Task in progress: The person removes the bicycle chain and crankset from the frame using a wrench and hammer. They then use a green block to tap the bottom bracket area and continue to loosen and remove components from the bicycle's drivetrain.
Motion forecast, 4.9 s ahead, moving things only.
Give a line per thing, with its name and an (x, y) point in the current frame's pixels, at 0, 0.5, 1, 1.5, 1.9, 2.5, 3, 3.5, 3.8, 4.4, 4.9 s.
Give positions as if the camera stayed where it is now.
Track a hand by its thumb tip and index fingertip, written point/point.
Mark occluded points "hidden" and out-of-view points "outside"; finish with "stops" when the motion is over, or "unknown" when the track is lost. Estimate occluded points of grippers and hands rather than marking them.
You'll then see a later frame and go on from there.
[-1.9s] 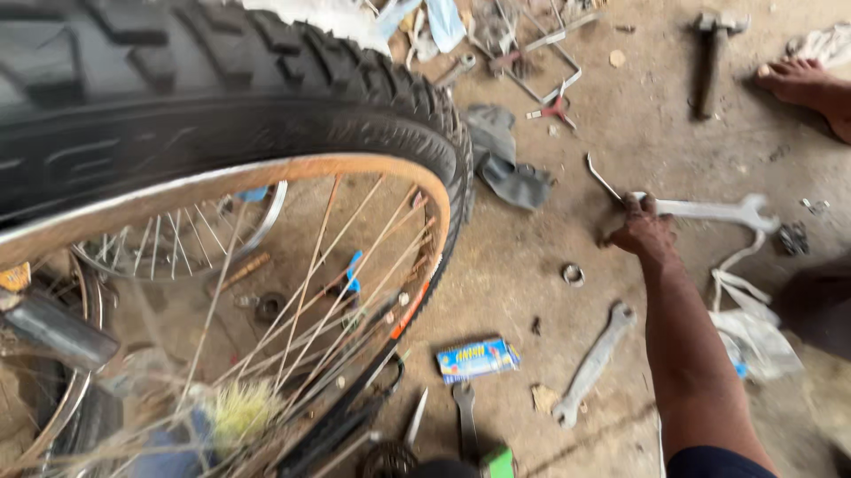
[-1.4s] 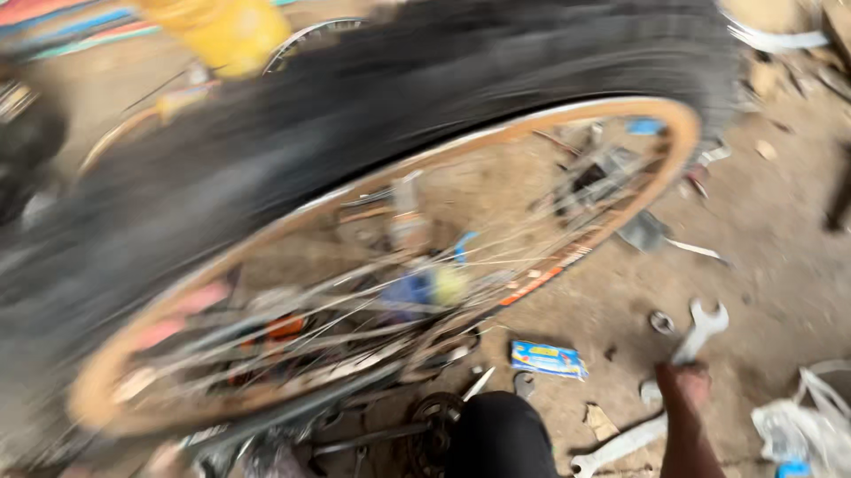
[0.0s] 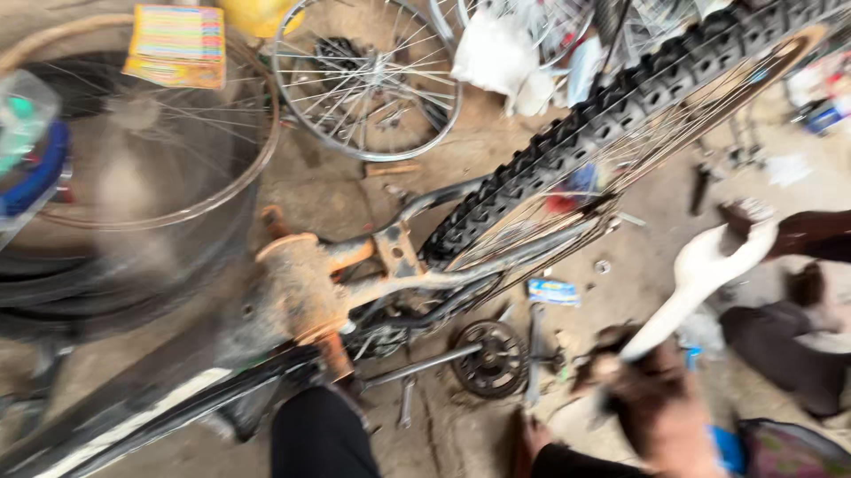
large flat double-ended wrench: (658, 325) (577, 388) (551, 378) (487, 267) (466, 229) (427, 232) (434, 229) (432, 322) (431, 350) (448, 383) (413, 381)
black bicycle with rusty frame: (306, 319) (306, 319) (306, 319) (306, 319) (306, 319) (312, 278) (318, 286) (323, 285) (323, 306) stops
left hand: (467, 409)/(462, 405) (400, 346)/(393, 345) (458, 391)/(452, 388) (489, 437)/(487, 428) (367, 312)/(336, 303) (328, 264)/(233, 212) (338, 274)/(245, 224) (336, 275)/(246, 230) (298, 280)/(225, 266) (363, 316)/(343, 316) (325, 317)/(318, 310)
right hand: (610, 364)/(607, 339) (553, 407)/(543, 394) (526, 403)/(522, 379) (485, 287)/(498, 269) (458, 241)/(472, 217) (411, 245)/(439, 220) (433, 245)/(480, 242) (464, 267)/(464, 254) (429, 345)/(420, 339) (433, 397)/(423, 393) (426, 385)/(416, 377)

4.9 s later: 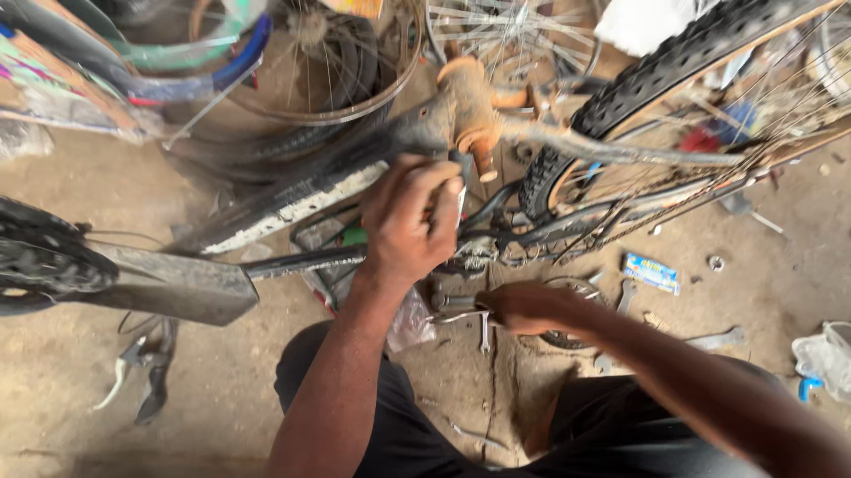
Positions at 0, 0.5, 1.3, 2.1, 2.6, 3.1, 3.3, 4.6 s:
large flat double-ended wrench: (485, 313) (589, 121) (613, 60) (632, 63) (649, 53) (655, 45) (645, 56) (482, 224)
left hand: (452, 177)/(450, 165) (447, 101)/(447, 97) (571, 107)/(550, 78) (632, 83)/(614, 52) (631, 83)/(617, 48) (636, 66)/(610, 47) (622, 84)/(616, 49) (479, 252)/(499, 217)
right hand: (498, 319)/(488, 312) (640, 114)/(627, 98) (611, 104)/(670, 71) outside (681, 56)/(693, 20) outside outside (470, 278)/(462, 268)

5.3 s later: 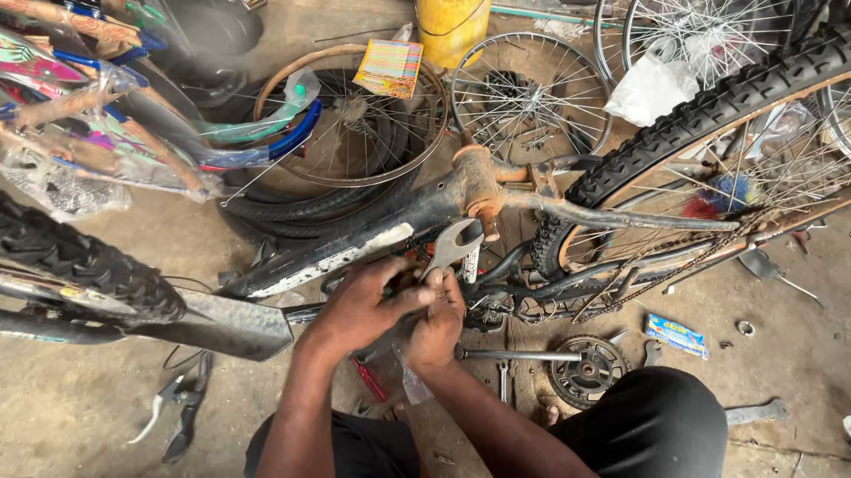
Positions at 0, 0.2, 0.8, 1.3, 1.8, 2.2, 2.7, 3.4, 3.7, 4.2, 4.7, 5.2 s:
large flat double-ended wrench: (428, 279) (418, 269) (468, 288) (551, 235) (546, 213) (546, 221) (550, 214) (550, 214) (570, 224) (587, 218) (572, 215) (534, 264)
black bicycle with rusty frame: (472, 219) (472, 219) (472, 219) (472, 219) (472, 219) (472, 219) (472, 219) (472, 219) (472, 219) (451, 210) (451, 218) (464, 219)
left hand: (432, 293)/(418, 263) (408, 307)/(405, 264) (465, 313)/(454, 284) (481, 253)/(471, 230) (494, 238)/(493, 226) (496, 233)/(496, 226) (508, 228)/(502, 214) (548, 246)/(535, 238) (482, 261)/(485, 251) (429, 162)/(427, 160) (456, 139)/(463, 130) (557, 332)/(550, 320)
right hand: (435, 281)/(423, 280) (447, 255)/(420, 261) (482, 283)/(450, 284) (539, 243)/(537, 220) (555, 222)/(536, 200) (532, 230)/(541, 207) (543, 218)/(566, 209) (546, 218)/(565, 212) (574, 236)/(588, 218) (562, 225)/(590, 211) (550, 227)/(579, 214) (536, 260)/(534, 250)

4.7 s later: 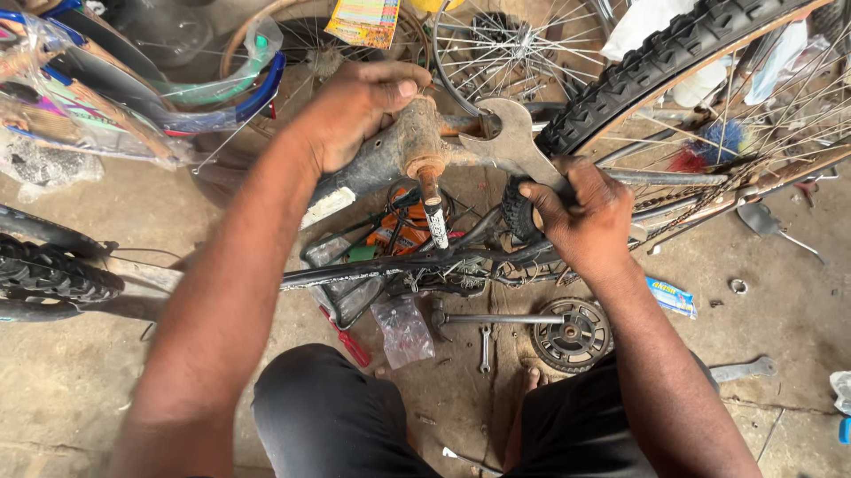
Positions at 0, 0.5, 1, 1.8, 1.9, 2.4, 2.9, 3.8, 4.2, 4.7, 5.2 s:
large flat double-ended wrench: (545, 173) (500, 227) (496, 228) (440, 224) (435, 222) (421, 227) (414, 224) (422, 215) (417, 211) (416, 205) (411, 211)
claw hammer with steel handle: (495, 319) hidden hidden (514, 327) (528, 334) (649, 213) (538, 68) outside (584, 9) (588, 64) outside
left hand: (418, 90)/(429, 80) (523, 299)/(519, 286) (505, 222)/(523, 198) (437, 167)/(468, 153) (437, 167)/(455, 140) (427, 155)/(431, 149) (427, 136)/(433, 136) (435, 135)/(436, 133) (432, 133)/(440, 128) (427, 137)/(435, 131) (424, 142)/(428, 138)
right hand: (523, 187)/(553, 171) (500, 223)/(501, 213) (475, 307)/(482, 304) (528, 332)/(519, 320) (558, 338)/(533, 322) (646, 280)/(640, 244) (554, 124)/(529, 10) outside (598, 48)/outside (611, 112)/(587, 46) outside

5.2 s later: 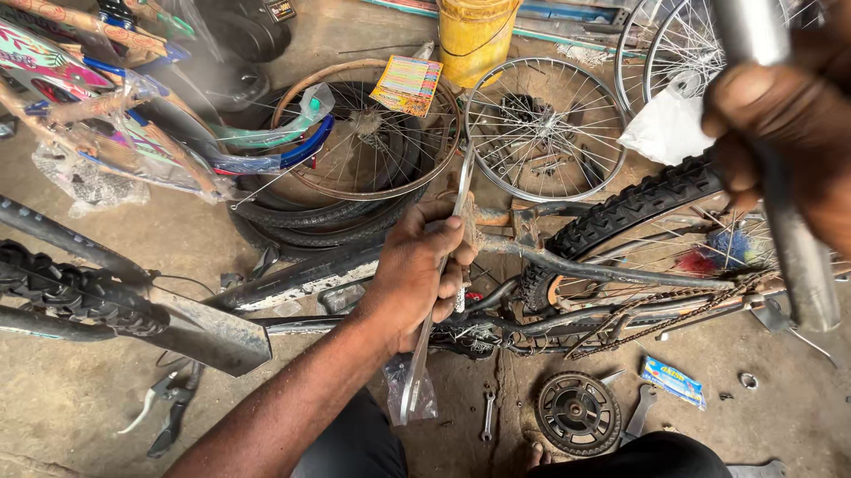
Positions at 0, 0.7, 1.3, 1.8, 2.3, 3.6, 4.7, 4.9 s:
large flat double-ended wrench: (437, 279) (439, 275) (437, 272) (447, 309) (479, 429) (488, 328) (484, 324) (491, 324)
claw hammer with steel handle: (765, 93) (578, 163) (609, 209) (581, 174) (627, 314) (644, 233) (612, 172) (597, 165)
left hand: (457, 220)/(459, 214) (458, 219)/(461, 212) (465, 216)/(463, 204) (450, 315)/(464, 311) (514, 449)/(486, 455) (505, 321)/(502, 345) (497, 319)/(496, 335) (508, 316)/(502, 338)
right hand: (716, 75)/(722, 114) (597, 209)/(604, 179) (608, 227)/(578, 183) (569, 215)/(585, 152) (625, 352)/(636, 293) (654, 286)/(650, 193) (631, 217)/(609, 144) (608, 216)/(587, 121)

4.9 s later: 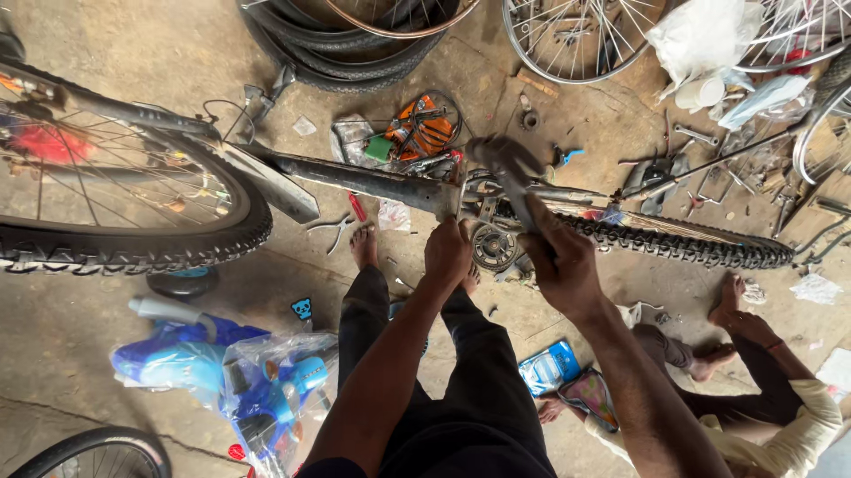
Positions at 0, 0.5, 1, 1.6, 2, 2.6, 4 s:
large flat double-ended wrench: (456, 215) (457, 204) (463, 222) (457, 217) (458, 213) (463, 223) (491, 233)
claw hammer with steel handle: (529, 212) (504, 225) (555, 220) (544, 233) (543, 220) (543, 229) (505, 196)
left hand: (467, 216)/(460, 223) (470, 205)/(462, 216) (472, 222)/(463, 231) (468, 217)/(462, 228) (471, 209)/(462, 221) (471, 220)/(461, 224) (469, 180)/(439, 157)
right hand: (522, 236)/(535, 191) (509, 242)/(502, 207) (549, 237)/(563, 200) (532, 245)/(520, 237) (531, 240)/(542, 209) (533, 248)/(556, 208) (483, 190)/(491, 179)

